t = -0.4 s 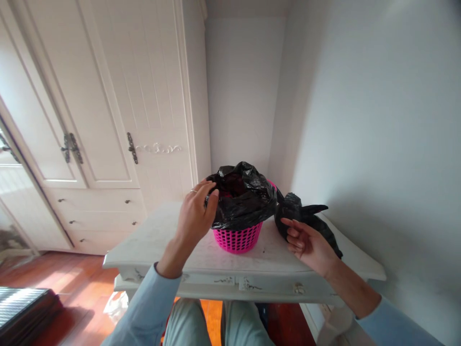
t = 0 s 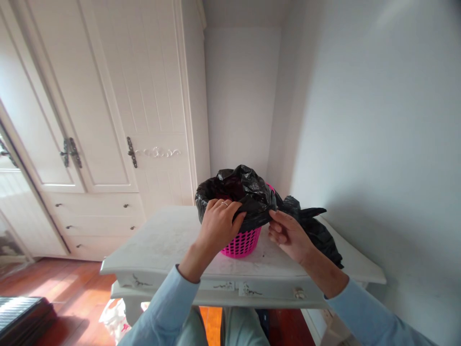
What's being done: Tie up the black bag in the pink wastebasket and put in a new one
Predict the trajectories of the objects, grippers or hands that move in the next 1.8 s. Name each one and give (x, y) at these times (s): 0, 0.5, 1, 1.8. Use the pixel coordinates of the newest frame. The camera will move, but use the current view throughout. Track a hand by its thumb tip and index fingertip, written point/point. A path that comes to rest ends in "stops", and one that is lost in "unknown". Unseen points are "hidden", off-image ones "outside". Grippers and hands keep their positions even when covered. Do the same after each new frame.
pink plastic wastebasket: (240, 235) (238, 239) (238, 244) (241, 249)
open black trash bag liner: (238, 197) (238, 203) stops
left hand: (243, 212)/(242, 207) (223, 214)/(228, 216) (202, 215)/(218, 215) (250, 214)/(250, 207)
right hand: (271, 212)/(278, 224) (277, 223)/(270, 229) (268, 213)/(279, 229) (277, 203)/(281, 212)

